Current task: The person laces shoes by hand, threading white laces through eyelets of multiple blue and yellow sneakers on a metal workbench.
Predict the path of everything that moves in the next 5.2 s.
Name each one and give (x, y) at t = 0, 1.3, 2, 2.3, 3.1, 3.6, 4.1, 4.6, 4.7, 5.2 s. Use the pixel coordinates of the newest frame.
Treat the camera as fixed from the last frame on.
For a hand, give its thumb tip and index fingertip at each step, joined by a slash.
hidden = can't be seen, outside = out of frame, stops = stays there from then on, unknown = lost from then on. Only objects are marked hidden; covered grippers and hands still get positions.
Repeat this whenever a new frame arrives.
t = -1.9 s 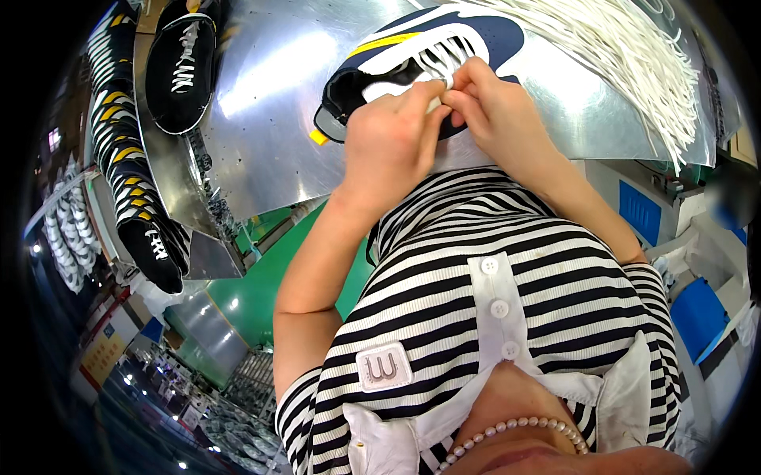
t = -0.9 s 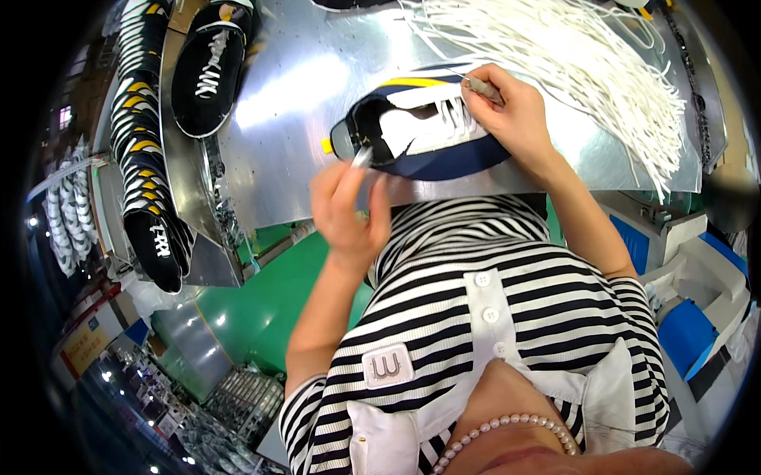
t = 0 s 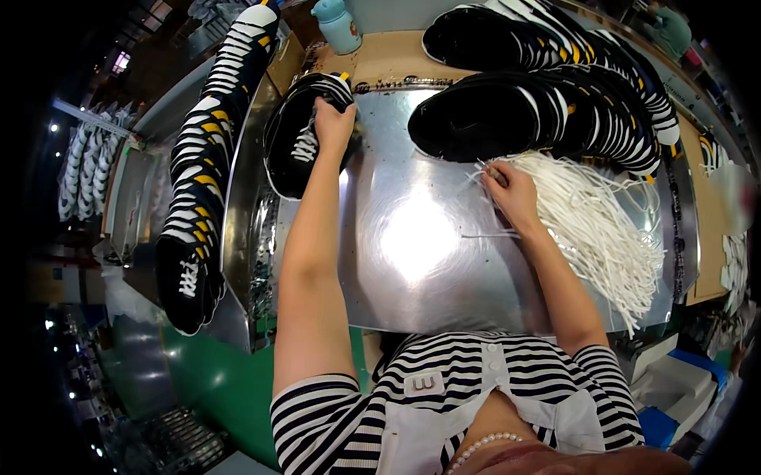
navy, white and yellow sneaker upper: (306, 133) (317, 143) stops
navy, white and yellow sneaker upper: hidden (455, 251) (446, 243) (457, 251) (437, 257) (429, 277) (431, 256) (428, 244) (428, 241) (447, 248)
small lacing awl with wrapped handle: (495, 175) (565, 272) (499, 270) (498, 274) (487, 268) (481, 261) (520, 236) (488, 260) (485, 267) (527, 324)
white shoelace: hidden (529, 296) (484, 285) (482, 284) (472, 296) (475, 286) (469, 304) (470, 274) (457, 250) (496, 284)
left hand: (355, 104)/(323, 99) (445, 248)/(441, 237) (459, 240)/(471, 237) (476, 252)/(479, 260) (462, 263)/(468, 257) (474, 268)/(473, 257) (450, 250)/(449, 247) (454, 274)/(455, 262) (443, 268)/(444, 257) (446, 279)/(443, 259)
right hand: (482, 178)/(487, 173) (549, 267)/(545, 265) (485, 266)/(479, 268) (479, 275)/(476, 271) (485, 273)/(484, 267) (481, 266)/(484, 261) (487, 252)/(496, 224) (464, 265)/(466, 264) (461, 273)/(465, 273) (512, 331)/(514, 323)

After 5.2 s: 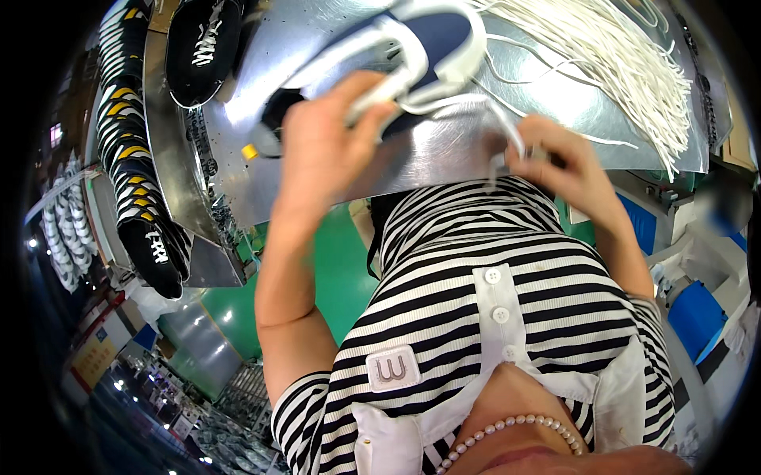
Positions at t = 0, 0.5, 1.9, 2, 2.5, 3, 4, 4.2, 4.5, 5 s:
navy, white and yellow sneaker upper: (378, 69) (392, 91) (394, 88) (386, 91) (359, 100) (361, 102) (451, 74) (480, 84) (480, 84) (425, 91)
small lacing awl with wrapped handle: (533, 153) (455, 35) hidden hidden (495, 41) (493, 48) (553, 59) (552, 43) (501, 71) (512, 57)
white shoelace: (470, 102) (435, 74) (411, 53) (402, 56) (445, 155) (441, 142) (342, 87) (497, 112) (495, 105) (485, 89)
left hand: (390, 108)/(380, 86) (410, 94)/(405, 82) (418, 99)/(415, 82) (411, 104)/(410, 88) (406, 107)/(410, 118) (385, 85)/(384, 82) (229, 120)/(229, 113) (441, 93)/(442, 82) (464, 65)/(468, 49) (440, 104)/(424, 86)
right hand: (513, 166)/(513, 154) (425, 50)/(433, 49) (434, 96)/(436, 79) (433, 99)/(438, 84) (453, 62)/(470, 26) (452, 66)/(474, 43) (521, 66)/(536, 46) (521, 40)/(535, 22) (477, 79)/(473, 78) (487, 64)/(481, 48)

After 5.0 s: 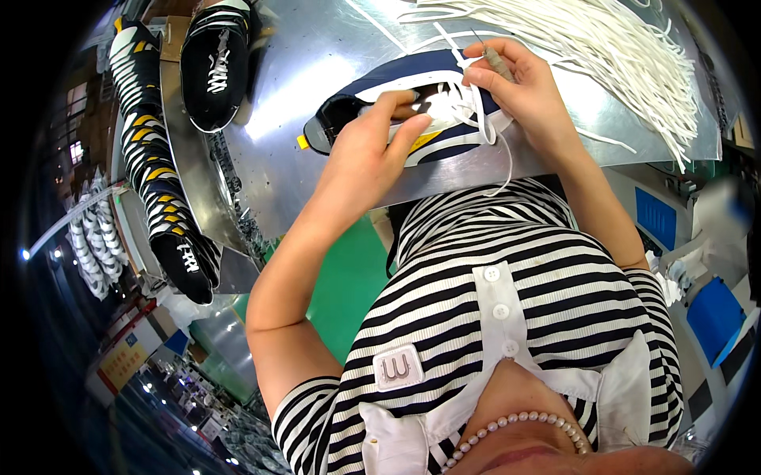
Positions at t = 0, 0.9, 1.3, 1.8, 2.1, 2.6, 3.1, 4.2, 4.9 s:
navy, white and yellow sneaker upper: (410, 109) (416, 108) (404, 122) (404, 118) (407, 117) (403, 108) (398, 124) (400, 113) (402, 124)
small lacing awl with wrapped handle: (495, 62) (477, 73) (459, 72) (459, 90) (458, 94) (462, 53) (428, 50) (454, 133) (426, 126)
white shoelace: (473, 97) (463, 110) (455, 111) (454, 118) (460, 120) (455, 112) (313, 126) (434, 101) (433, 151)
left hand: (428, 119)/(414, 102) (433, 48)/(421, 40) (409, 80)/(429, 104) (420, 101)/(419, 96) (428, 109)/(426, 103) (428, 101)/(429, 101) (119, 309)/(129, 290) (429, 140)/(406, 132) (436, 161)/(415, 148)
right hand: (470, 73)/(464, 56) (451, 88)/(456, 74) (438, 88)/(443, 71) (452, 99)/(457, 87) (461, 99)/(468, 98) (449, 64)/(449, 55) (430, 60)/(432, 46) (453, 139)/(457, 131) (429, 133)/(423, 124)

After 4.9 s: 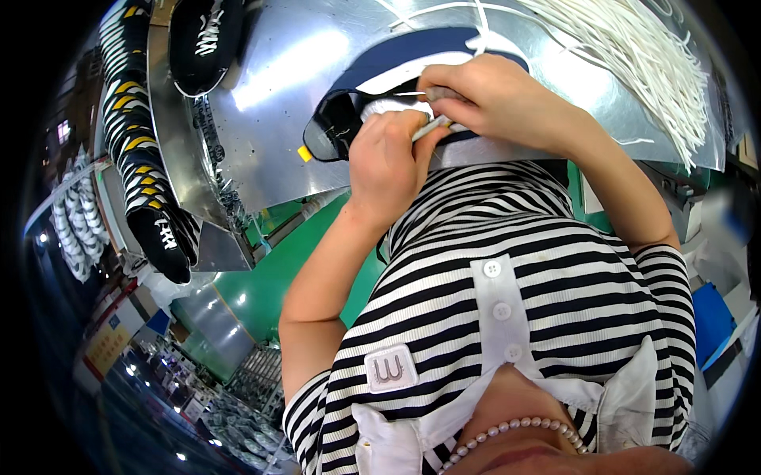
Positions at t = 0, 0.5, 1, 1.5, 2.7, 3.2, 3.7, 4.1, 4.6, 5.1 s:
navy, white and yellow sneaker upper: (410, 89) (403, 93) (407, 91) (402, 111) (416, 80) (408, 61) (382, 42) (400, 30) (409, 54) (413, 59)
small lacing awl with wrapped handle: (436, 94) (450, 76) (476, 37) (449, 62) (504, 46) (501, 58) (488, 43) (503, 75) (500, 42) (506, 17)
white shoelace: (442, 121) (444, 110) (455, 90) (445, 107) (459, 80) (452, 62) (437, 36) (445, 32) (450, 54) (460, 40)
left hand: (443, 132)/(424, 115) (447, 138)/(432, 122) (448, 137)/(434, 118) (421, 95)/(381, 70) (413, 72)/(381, 46) (445, 91)/(429, 79) (435, 69)/(427, 63) (450, 67)/(437, 54) (437, 72)/(424, 56) (448, 79)/(426, 69)
right hand: (440, 101)/(432, 92) (448, 89)/(426, 79) (464, 47)/(452, 32) (422, 79)/(419, 72) (499, 59)/(488, 36) (498, 73)/(488, 52) (455, 56)/(456, 56) (467, 77)/(468, 64) (466, 53)/(463, 51) (472, 27)/(474, 24)

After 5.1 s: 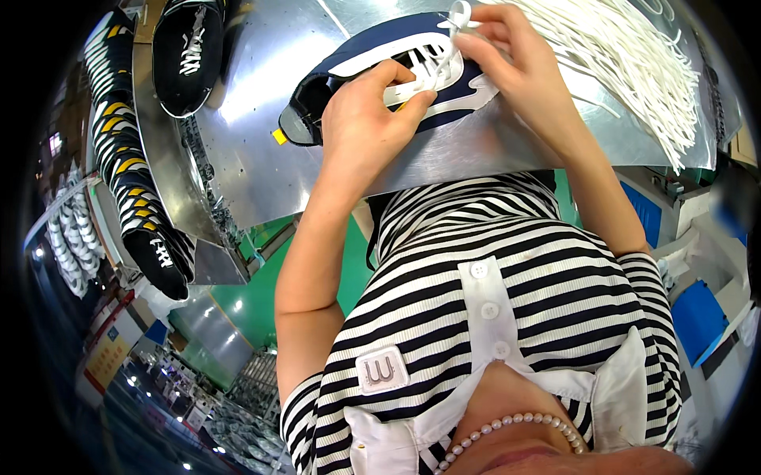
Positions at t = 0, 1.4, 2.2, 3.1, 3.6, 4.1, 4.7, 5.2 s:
navy, white and yellow sneaker upper: (392, 77) (394, 81) (400, 91) (370, 107) (375, 105) (379, 99) (381, 96) (390, 76)
small lacing awl with wrapped handle: (485, 30) (548, 52) hidden (423, 49) (415, 81) (437, 45) (428, 92) (438, 117)
white shoelace: (438, 57) (441, 100) (440, 94) (423, 96) (419, 102) (428, 96) (416, 91) (423, 72)
left hand: (428, 96)/(406, 85) (421, 116)/(418, 115) (437, 130)/(434, 119) (403, 87)/(364, 68) (393, 94)/(367, 69) (391, 88)/(361, 58) (396, 88)/(375, 51) (387, 55)/(371, 40)
right hand: (450, 43)/(452, 38) (510, 76)/(498, 44) unknown

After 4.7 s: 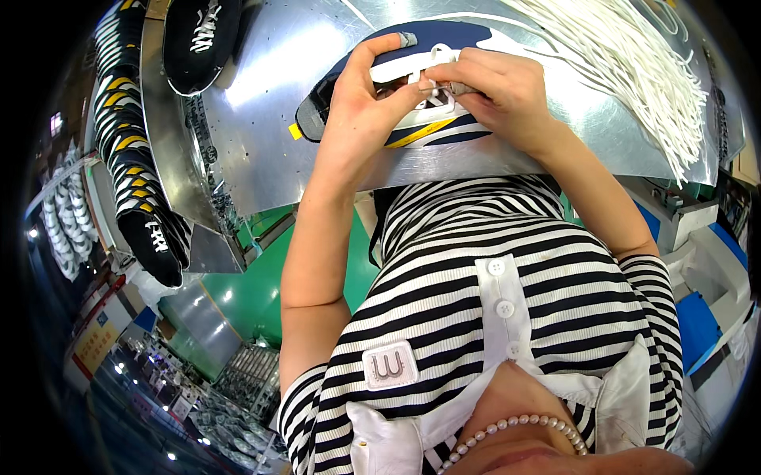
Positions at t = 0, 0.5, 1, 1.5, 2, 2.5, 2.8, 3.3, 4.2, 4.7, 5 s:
navy, white and yellow sneaker upper: (410, 85) (419, 67) (424, 73) (422, 71) (427, 66) (433, 81) (437, 85) (198, 139) outside stops
small lacing awl with wrapped handle: (454, 87) (462, 112) (483, 106) (485, 84) (478, 91) (504, 28) (555, 37) outside hidden hidden hidden
white shoelace: (440, 85) (451, 65) (455, 72) (452, 71) (458, 60) (473, 76) (471, 79) (301, 11) (176, 10) stops
left hand: (423, 79)/(403, 41) (416, 46)/(398, 30) (432, 117)/(424, 93) (447, 100)/(427, 85) (460, 118)/(456, 95) (433, 140)/(422, 115) (395, 186)/(358, 162) (185, 193)/(177, 95) outside unknown
right hand: (451, 81)/(431, 72) (440, 121)/(429, 112) (452, 110)/(453, 110) (462, 91)/(467, 75) (456, 95)/(467, 94) (495, 35)/(495, 21) (531, 34)/(535, 17) outside (365, 39)/(373, 22) unknown

